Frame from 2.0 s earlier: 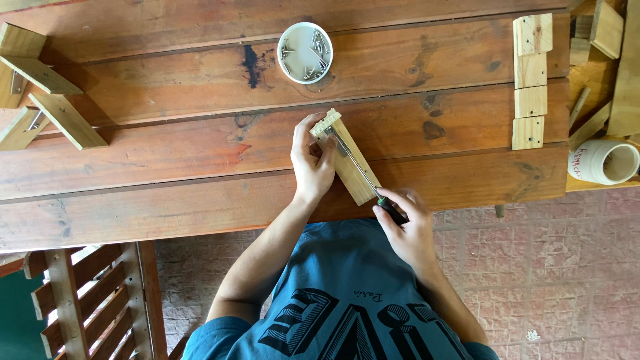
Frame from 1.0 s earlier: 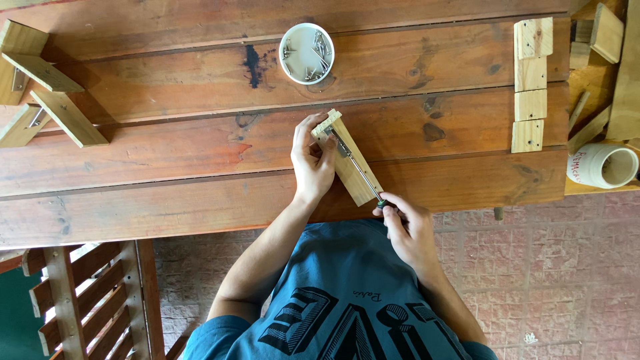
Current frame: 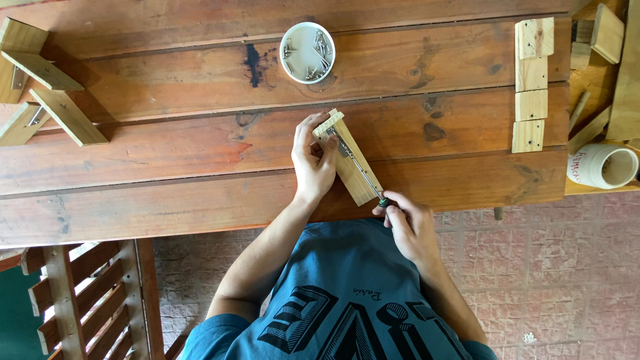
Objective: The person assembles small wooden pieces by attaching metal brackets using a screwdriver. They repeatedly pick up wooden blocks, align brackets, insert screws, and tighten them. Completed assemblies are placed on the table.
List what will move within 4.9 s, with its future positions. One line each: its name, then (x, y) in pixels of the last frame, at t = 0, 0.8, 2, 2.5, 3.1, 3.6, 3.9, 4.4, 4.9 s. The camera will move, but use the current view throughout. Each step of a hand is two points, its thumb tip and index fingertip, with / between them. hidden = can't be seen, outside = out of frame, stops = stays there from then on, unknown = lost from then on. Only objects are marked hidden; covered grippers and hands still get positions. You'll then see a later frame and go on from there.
screwdriver with black and green handle: (377, 193) (380, 174) (374, 181) (375, 181) (373, 181) (411, 171) (490, 127) stops
long wooden board: (352, 164) (346, 153) (346, 151) (346, 151) (345, 152) (349, 151) (392, 163) (416, 168) (366, 190)
short wooden block: (328, 123) (317, 112) (320, 115) (318, 114) (316, 114) (308, 104) (363, 109) (389, 117) (335, 147)
metal L-bracket: (339, 144) (331, 132) (333, 133) (332, 133) (331, 133) (331, 124) (380, 132) (402, 137) hidden
left hand: (332, 134)/(325, 114) (323, 125)/(314, 106) (322, 126)/(315, 107) (322, 125)/(315, 107) (322, 125)/(313, 107) (327, 119)/(318, 111) (379, 129)/(371, 118) (400, 135)/(391, 119) (340, 157)/(333, 140)
right hand: (389, 206)/(380, 196) (404, 189)/(396, 181) (386, 198)/(387, 193) (385, 197)/(385, 187) (379, 193)/(381, 180) (416, 188)/(426, 179) (488, 155)/(507, 144) (472, 144)/(485, 134) (340, 154)/(345, 153)

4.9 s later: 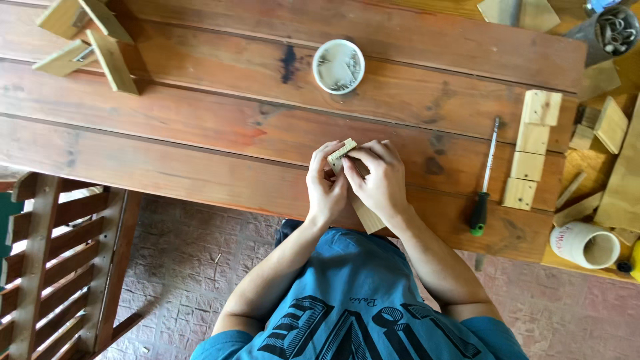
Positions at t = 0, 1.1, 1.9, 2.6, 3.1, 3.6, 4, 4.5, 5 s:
long wooden board: (359, 197) (297, 149) (327, 175) (409, 187) (426, 191) (411, 193) (400, 198) (381, 184) (385, 183)
short wooden block: (341, 151) (296, 114) (350, 128) (496, 179) (518, 182) (532, 184) stops
metal L-bracket: hidden (292, 126) (330, 148) (410, 162) (429, 168) (416, 172) (409, 184) (398, 167) (406, 166)
left hand: (343, 162)/(340, 144) (291, 119)/(287, 102) (326, 145)/(328, 124) (409, 158)/(412, 140) (427, 164)/(435, 146) (414, 168)/(424, 150) (407, 176)/(417, 144) (389, 173)/(387, 141) (396, 181)/(396, 157)
right hand: (344, 157)/(348, 157) (323, 83)/(327, 79) (364, 131)/(366, 124) (509, 194)/(528, 188) (541, 196)/(552, 200) (536, 198)/(549, 198) (417, 171)/(433, 151) (407, 155)/(407, 154) (412, 162)/(418, 158)

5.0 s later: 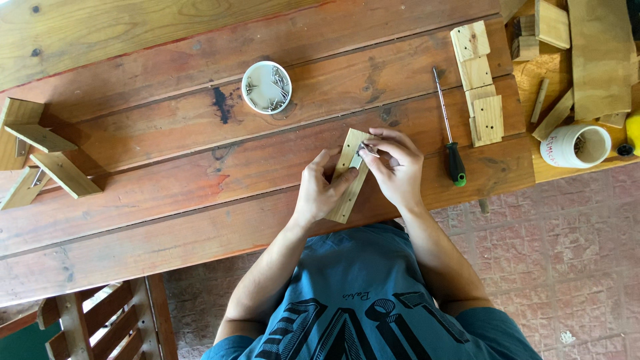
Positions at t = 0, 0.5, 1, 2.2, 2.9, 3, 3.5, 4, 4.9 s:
screwdriver with black and green handle: (448, 130) (448, 130) (448, 130) (448, 137) (392, 174) (393, 173) (392, 173) (390, 175) (398, 169)
long wooden board: (349, 177) (347, 176) (356, 173) (364, 121) (339, 116) stops
metal L-bracket: (360, 153) (363, 152) (379, 151) (385, 111) (358, 112) stops
left hand: (357, 171)/(349, 148) (357, 173)/(350, 150) (369, 172)/(370, 147) (365, 130)/(368, 106) (335, 129)/(342, 107) stops
right hand: (362, 148)/(366, 142) (361, 152)/(369, 141) (373, 151)/(382, 140) (449, 152)/(455, 145) (396, 183)/(396, 174) (399, 182)/(399, 173) (400, 183)/(397, 177) (401, 180)/(393, 175) (406, 183)/(407, 172)

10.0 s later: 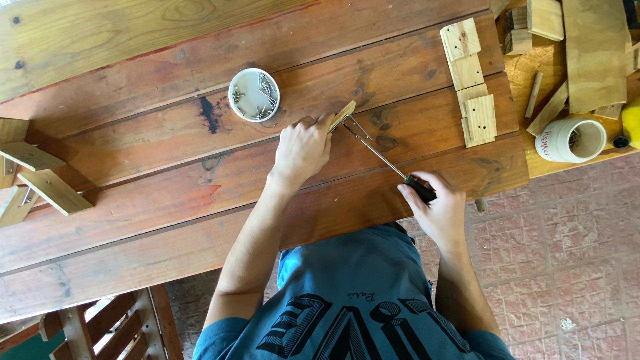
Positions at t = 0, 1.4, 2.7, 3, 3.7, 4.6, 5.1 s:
screwdriver with black and green handle: (400, 174) (404, 179) (445, 133) stops
long wooden board: (333, 123) (330, 123) (358, 150) (351, 155) (304, 167) (277, 178) (293, 183)
metal L-bracket: (351, 117) (349, 116) (380, 138) (369, 141) (314, 139) (284, 151) (316, 160)
small metal screw: (350, 130) (354, 129) hidden hidden (342, 156) (262, 99) hidden
left hand: (325, 136)/(332, 116) (327, 136)/(330, 115) (360, 159)/(360, 144) (351, 160)/(354, 144) (306, 166)/(302, 152) (281, 174)/(276, 155) (300, 178)/(304, 155)
right hand: (401, 183)/(410, 175) (406, 192)/(416, 182) (366, 153)/(376, 141) (358, 148)/(363, 147) (342, 160)/(346, 155) (271, 106)/(267, 102) (315, 166)/(309, 153)

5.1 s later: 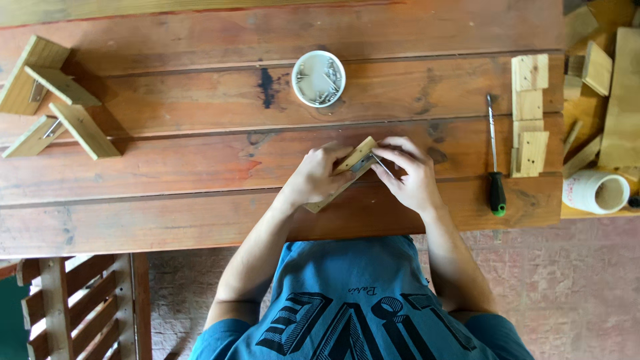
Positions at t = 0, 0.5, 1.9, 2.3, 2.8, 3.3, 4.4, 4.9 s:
long wooden board: (341, 175) (355, 164) (352, 166) (352, 166) (388, 173) (507, 162) (556, 117) (559, 120)
metal L-bracket: (371, 158) (388, 163) (354, 114) stops
left hand: (351, 172)/(359, 150) (367, 167)/(378, 150) (334, 135)/(334, 132) (326, 177)/(316, 149) (354, 170)/(353, 143) (487, 145)/(483, 127) (536, 95)/(536, 76) (524, 113)/(527, 89)
right hand: (373, 163)/(372, 149) (396, 168)/(398, 160) (373, 130)/(369, 119) (383, 180)/(388, 145) (417, 201)/(431, 178) (515, 200)/(540, 198) (555, 159)/(579, 162) (542, 162)/(575, 163)

